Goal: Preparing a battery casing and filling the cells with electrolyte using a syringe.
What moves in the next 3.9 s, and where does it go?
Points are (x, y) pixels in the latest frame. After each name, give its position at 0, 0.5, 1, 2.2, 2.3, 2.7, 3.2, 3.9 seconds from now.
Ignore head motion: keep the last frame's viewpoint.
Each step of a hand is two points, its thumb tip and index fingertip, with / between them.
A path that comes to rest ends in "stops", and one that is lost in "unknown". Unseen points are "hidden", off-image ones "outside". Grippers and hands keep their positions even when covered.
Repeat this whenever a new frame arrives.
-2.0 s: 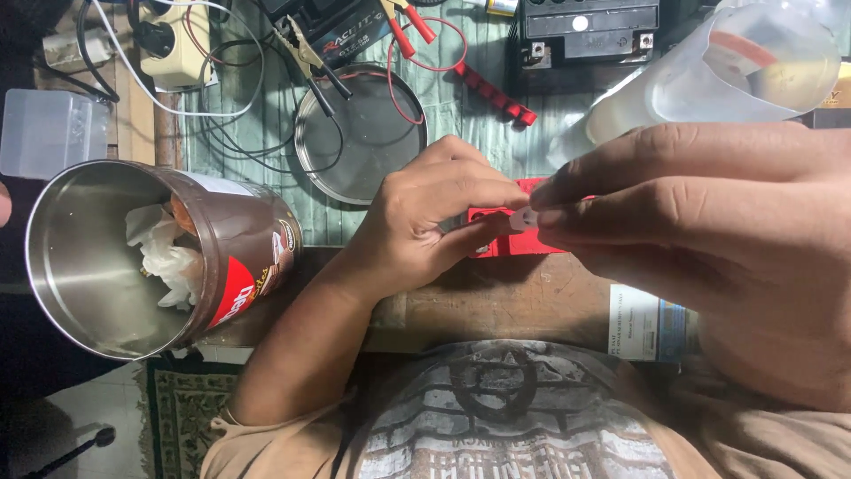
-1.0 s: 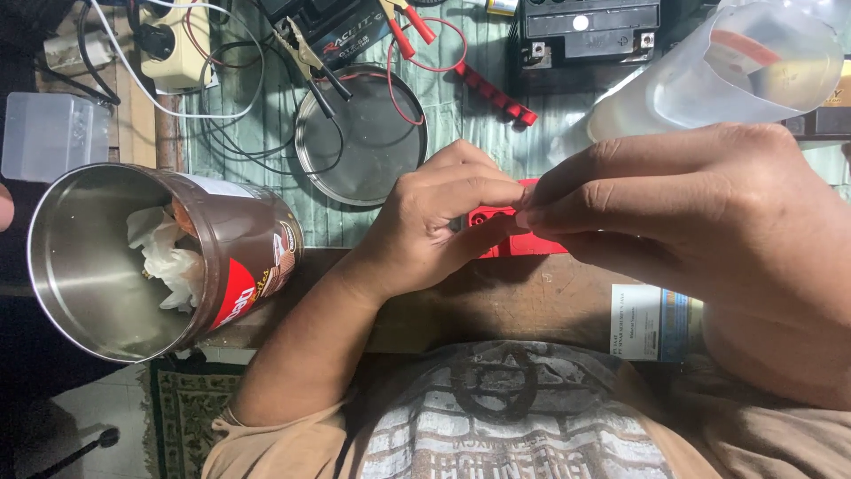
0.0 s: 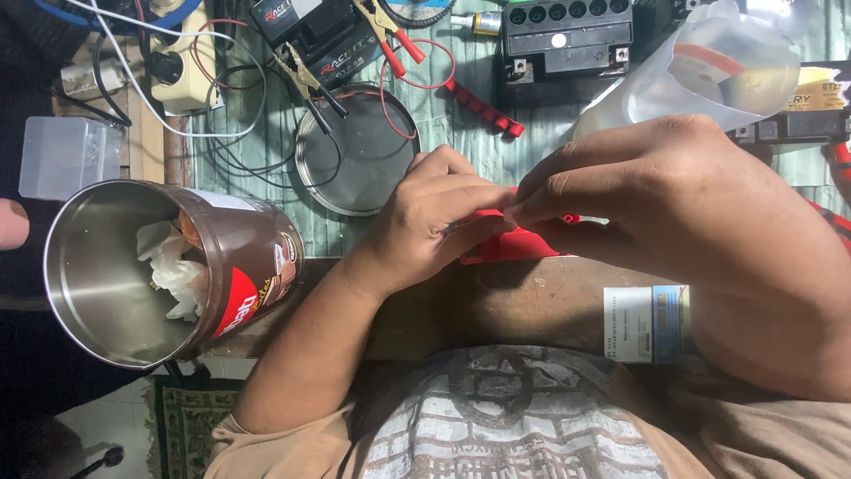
clear plastic syringe: (509, 214) (513, 216) (514, 214) (531, 209) (529, 210) (528, 211) (533, 212) (537, 208)
left hand: (496, 224)/(517, 193) (509, 227)/(515, 212) (506, 230)/(513, 210) (514, 223)/(528, 201) (517, 221)/(532, 197) (519, 220)/(535, 194) (526, 218)/(533, 199) (522, 229)/(527, 208)
right hand: (525, 239)/(523, 219) (538, 221)/(536, 208) (542, 222)/(538, 210) (563, 213)/(547, 210) (558, 217)/(544, 210) (549, 229)/(541, 216) (549, 236)/(553, 217) (584, 184)/(578, 184)

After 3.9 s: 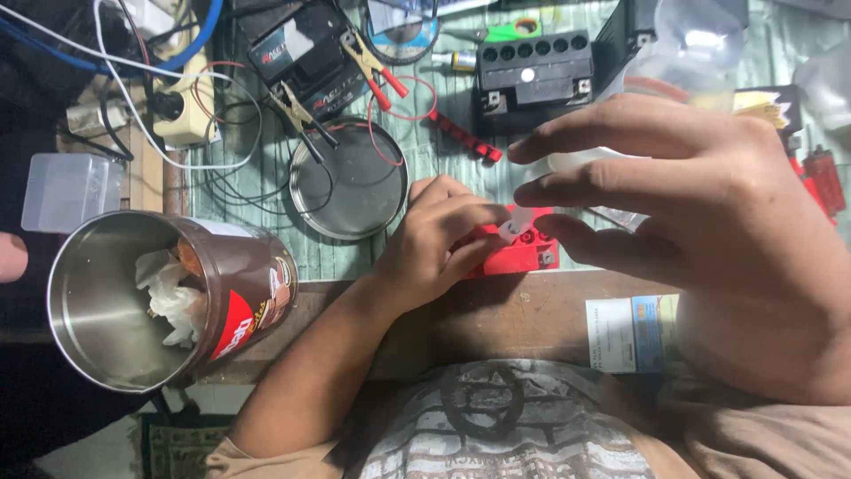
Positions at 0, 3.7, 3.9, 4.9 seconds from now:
left hand: (501, 246)/(506, 227) (500, 247)/(502, 222) (504, 240)/(500, 225) (516, 235)/(524, 223)
right hand: (545, 204)/(541, 203) (639, 148)/(606, 135) (533, 257)/(515, 188) (535, 238)/(528, 229)

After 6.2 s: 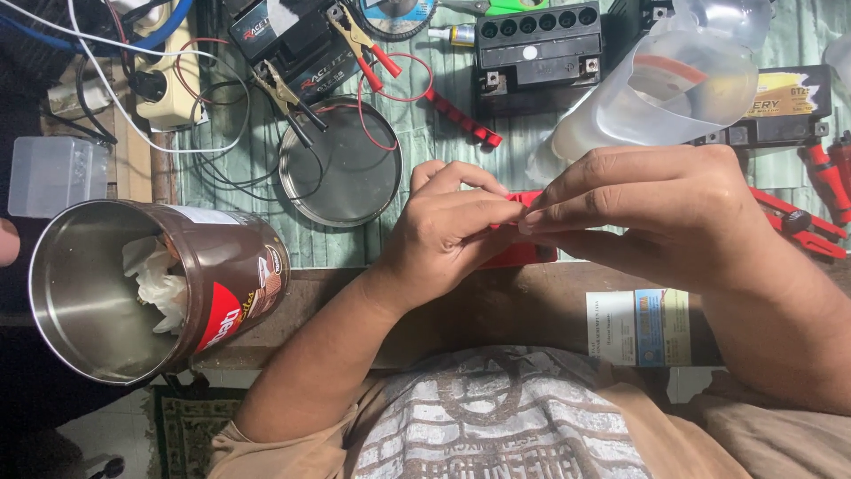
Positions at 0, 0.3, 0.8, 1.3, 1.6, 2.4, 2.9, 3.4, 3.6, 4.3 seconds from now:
clear plastic syringe: (525, 220) (535, 221) (546, 223) (559, 225) (553, 223) (547, 223) (559, 218) (556, 217) (546, 212) (616, 200)
left hand: (522, 231)/(520, 220) (524, 227)/(530, 214) (534, 230)/(547, 222) (554, 233)/(547, 227) (555, 233)/(553, 216) (545, 228)/(545, 213) (553, 232)/(554, 215) (544, 229)/(547, 209) (536, 221)/(545, 205) (399, 214)/(395, 161)
right hand: (540, 246)/(532, 226) (557, 226)/(553, 219) (582, 244)/(578, 220) (586, 248)/(572, 229) (580, 242)/(563, 231) (574, 240)/(560, 231) (587, 217)/(580, 212) (578, 230)/(576, 207) (558, 240)/(564, 185) (622, 219)/(698, 180)

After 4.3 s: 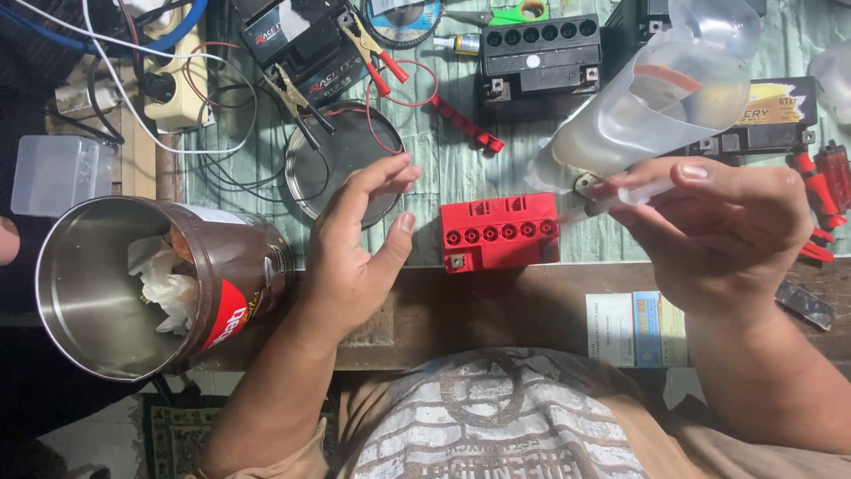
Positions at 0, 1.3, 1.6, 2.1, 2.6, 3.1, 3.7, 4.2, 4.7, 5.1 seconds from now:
clear plastic syringe: (618, 201) (829, 60) (847, 18) (774, 61) (731, 63) (681, 68) (670, 36) (654, 56) stops
translucent plastic jug with flip lid: (641, 110) (641, 110) (641, 110) (648, 116) (636, 123) (616, 120) (640, 96) stops
left hand: (410, 214)/(407, 162) (483, 271)/(485, 173) (514, 289)/(504, 164) (614, 158)/(641, 42) (602, 143)/(623, 62) (585, 175)/(590, 60) (643, 52)/(663, 29) (618, 82)/(655, 36) (657, 80)/(657, 41) (650, 73)/(658, 45)
right hand: (624, 220)/(697, 182) outside outside (828, 45)/outside (773, 46)/(838, 24) (688, 60)/(752, 23) (666, 67)/(705, 11) (642, 63)/(679, 38) (653, 62)/(667, 41) (641, 66)/(661, 56)

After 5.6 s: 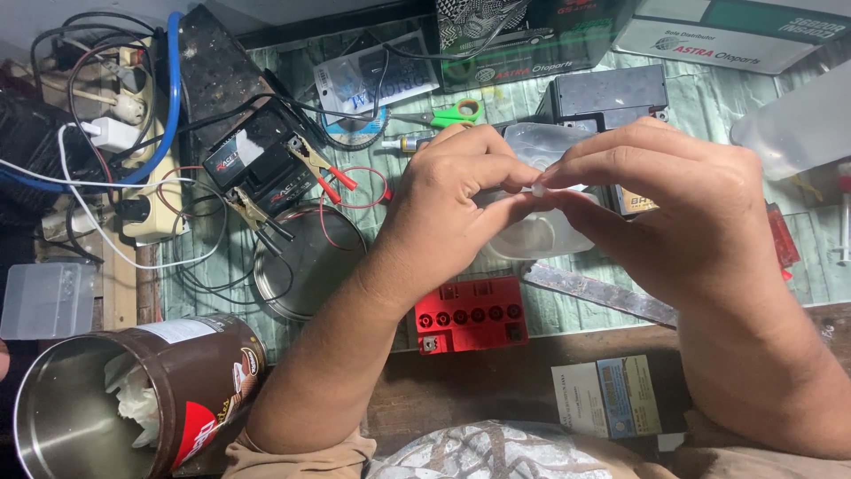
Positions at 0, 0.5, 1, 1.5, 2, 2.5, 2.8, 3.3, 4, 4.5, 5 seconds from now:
right hand: (532, 196)/(554, 189) (535, 196)/(561, 186) (541, 187)/(570, 179) (542, 185)/(574, 176) (543, 182)/(576, 175) (547, 182)/(579, 170) (538, 196)/(555, 174) (541, 184)/(554, 184) (545, 191)/(560, 185) (547, 183)/(564, 184) (555, 189)/(567, 191)

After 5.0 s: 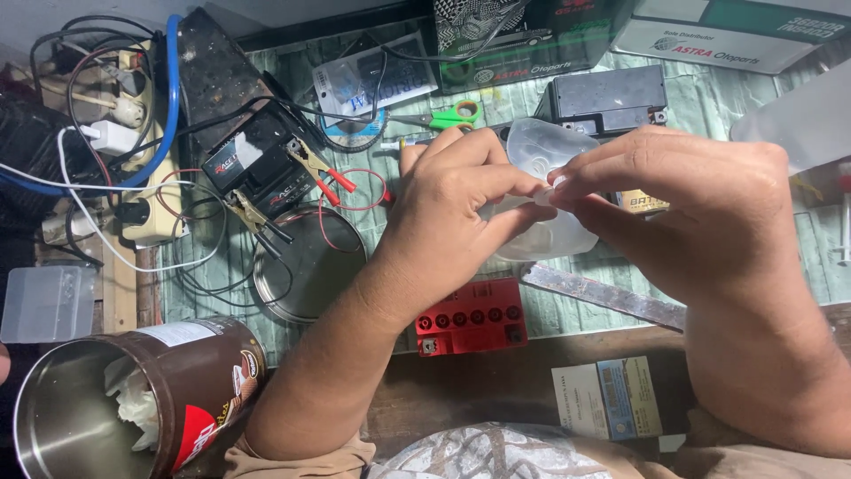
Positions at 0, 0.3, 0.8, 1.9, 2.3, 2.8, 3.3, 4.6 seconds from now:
right hand: (553, 192)/(565, 193) (552, 197)/(563, 196) (555, 198)/(565, 197) (556, 194)/(569, 190) (559, 193)/(570, 193) (554, 197)/(566, 194) (552, 194)/(569, 197) (550, 190)/(585, 190)

